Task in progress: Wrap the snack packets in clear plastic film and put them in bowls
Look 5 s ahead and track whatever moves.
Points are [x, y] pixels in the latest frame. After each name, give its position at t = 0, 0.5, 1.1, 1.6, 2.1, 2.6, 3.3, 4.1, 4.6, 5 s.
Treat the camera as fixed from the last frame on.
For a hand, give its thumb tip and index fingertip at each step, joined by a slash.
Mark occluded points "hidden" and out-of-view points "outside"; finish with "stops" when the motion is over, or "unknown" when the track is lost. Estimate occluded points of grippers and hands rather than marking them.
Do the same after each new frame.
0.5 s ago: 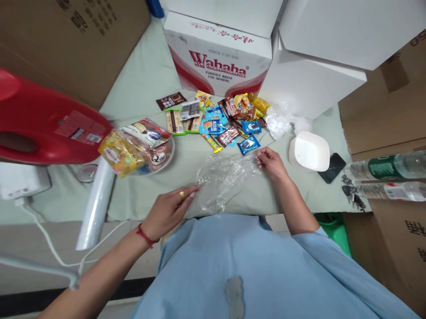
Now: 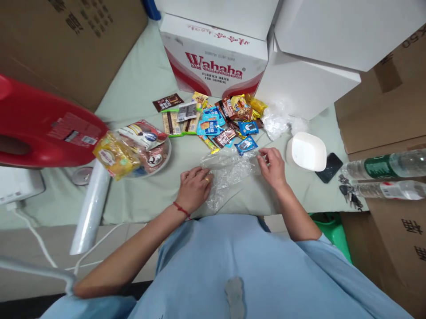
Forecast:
clear plastic film sheet: [230, 175] [230, 177] [233, 177] [221, 181] [237, 175] [231, 178] [226, 177] [231, 184] stops
left hand: [209, 183]/[215, 179] [202, 182]/[206, 171] [201, 183]/[208, 180] [190, 205]/[196, 206] [215, 185]/[223, 190] [205, 175]/[205, 170] [190, 174]/[193, 163] [215, 176]/[214, 161] stops
right hand: [257, 157]/[256, 153] [262, 179]/[260, 184] [273, 170]/[266, 176] [222, 171]/[216, 165] [218, 185]/[213, 169] [217, 191]/[213, 169] [213, 210]/[202, 197] [244, 164]/[236, 161] [268, 104]/[263, 103] [262, 111]/[262, 105]

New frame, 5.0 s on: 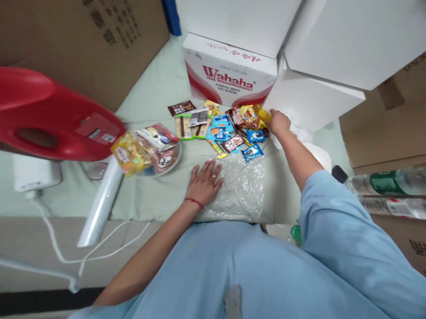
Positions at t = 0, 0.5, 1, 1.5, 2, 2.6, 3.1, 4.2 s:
clear plastic film sheet: [236, 188] [238, 187] [234, 184] [229, 185] [230, 178] [228, 178] [215, 183] [240, 188]
small oblong yellow snack packet: [264, 115] [254, 146] [226, 190] [230, 187] [230, 187] [230, 188] [224, 184] [235, 187]
left hand: [221, 179]/[222, 165] [221, 179]/[222, 165] [218, 179]/[221, 166] [194, 194]/[212, 183] [200, 184]/[202, 186] [211, 197]/[222, 189] [203, 189]/[213, 188] [228, 199]/[237, 185]
right hand: [269, 121]/[270, 115] [263, 147]/[259, 141] [233, 196]/[226, 182] [249, 206]/[237, 196] [254, 191]/[251, 193] [235, 161]/[235, 152] [235, 194]/[222, 190] [256, 198]/[254, 201]

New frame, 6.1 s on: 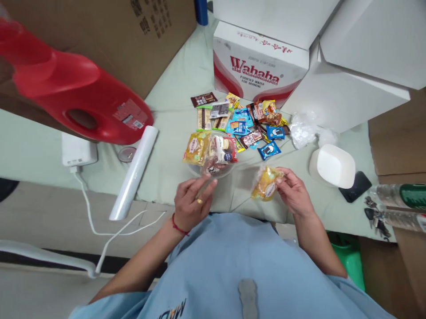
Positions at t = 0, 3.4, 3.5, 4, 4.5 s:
round bowl filled with snacks: [214, 154] [382, 116] stops
square yellow snack packet: [266, 183] [243, 174] [252, 173] [274, 166] [237, 170]
white square bowl: [333, 167] [333, 167] [333, 167] [283, 169] [243, 170]
left hand: [211, 193]/[217, 180] [252, 175]/[236, 178] [260, 172]/[243, 176] [282, 164]/[264, 159] [234, 172]/[233, 164]

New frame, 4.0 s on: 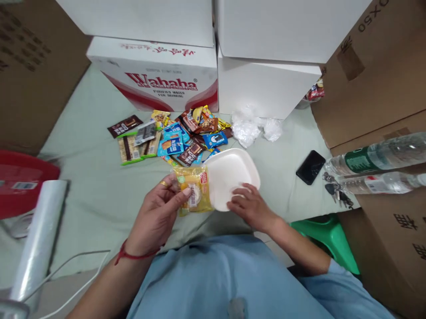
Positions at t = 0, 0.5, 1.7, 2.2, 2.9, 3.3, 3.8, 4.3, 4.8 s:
square yellow snack packet: [193, 191] [179, 197] [86, 193] stops
white square bowl: [230, 178] [182, 197] [80, 189] stops
clear plastic film sheet: hidden hidden [271, 130] [254, 157] [195, 198] [197, 198] [209, 192] [200, 194] [191, 190]
left hand: [195, 190]/[182, 186] [175, 201]/[176, 190] [106, 226]/[101, 217] [170, 213]/[177, 209] [190, 195]/[192, 200] [174, 196]/[180, 200] [198, 206]/[201, 206] [191, 198]/[198, 203] [177, 196]/[190, 195]
right hand: [234, 204]/[227, 205] [201, 238]/[189, 237] [280, 141]/[278, 136] [249, 160]/[258, 163] [201, 204]/[204, 199] [213, 187]/[219, 186] [217, 182]/[224, 181] [204, 195]/[210, 195] [195, 191]/[201, 191]

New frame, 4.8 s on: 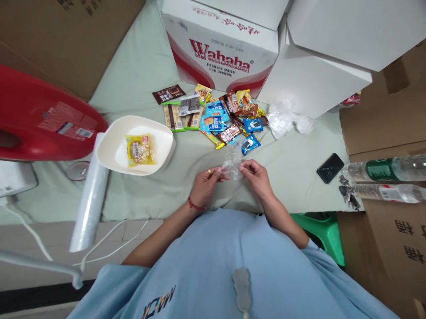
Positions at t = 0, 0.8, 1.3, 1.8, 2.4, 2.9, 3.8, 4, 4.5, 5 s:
clear plastic film sheet: [232, 166] [240, 169] [232, 166] [218, 169] [231, 167] [239, 172] [225, 179] [227, 179] [234, 181] [236, 181]
left hand: [224, 168]/[228, 171] [234, 161]/[229, 167] [226, 160]/[228, 166] [203, 159]/[209, 164] [199, 157]/[206, 164] [216, 166]/[212, 162] [190, 166]/[188, 165] [199, 178]/[190, 159] [218, 158]/[218, 161] [211, 158]/[210, 153]
right hand: [238, 167]/[240, 168] [254, 174]/[253, 174] [237, 165]/[245, 154] [244, 160]/[244, 164] [268, 165]/[271, 167] [232, 164]/[229, 155] [270, 197]/[260, 196] [271, 185]/[271, 173] [266, 168]/[264, 171] [261, 153]/[261, 160]

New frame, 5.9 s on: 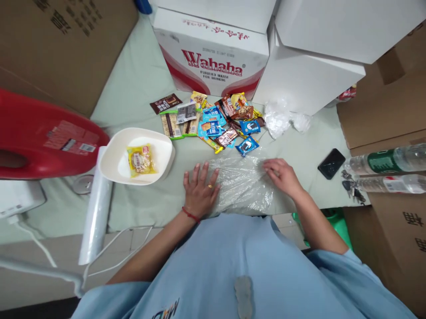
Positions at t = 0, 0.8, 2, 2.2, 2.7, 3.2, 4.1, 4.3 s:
clear plastic film sheet: [241, 184] [241, 187] [237, 191] [228, 190] [231, 193] [235, 192] [232, 190] [231, 192]
green-edged cracker packet: [190, 125] [190, 125] [239, 182] [237, 181] [235, 188] [236, 188] [232, 180] [233, 179]
left hand: [217, 185]/[218, 171] [217, 194]/[220, 178] [212, 197]/[217, 181] [192, 182]/[196, 180] [206, 153]/[205, 156] [219, 174]/[220, 166] [212, 204]/[209, 177] [212, 205]/[208, 177]
right hand: [266, 169]/[260, 169] [233, 142]/[234, 140] [253, 180]/[244, 175] [237, 192]/[238, 176] [238, 196]/[236, 180] [238, 197]/[236, 181] [238, 187]/[231, 173] [220, 156]/[216, 154]

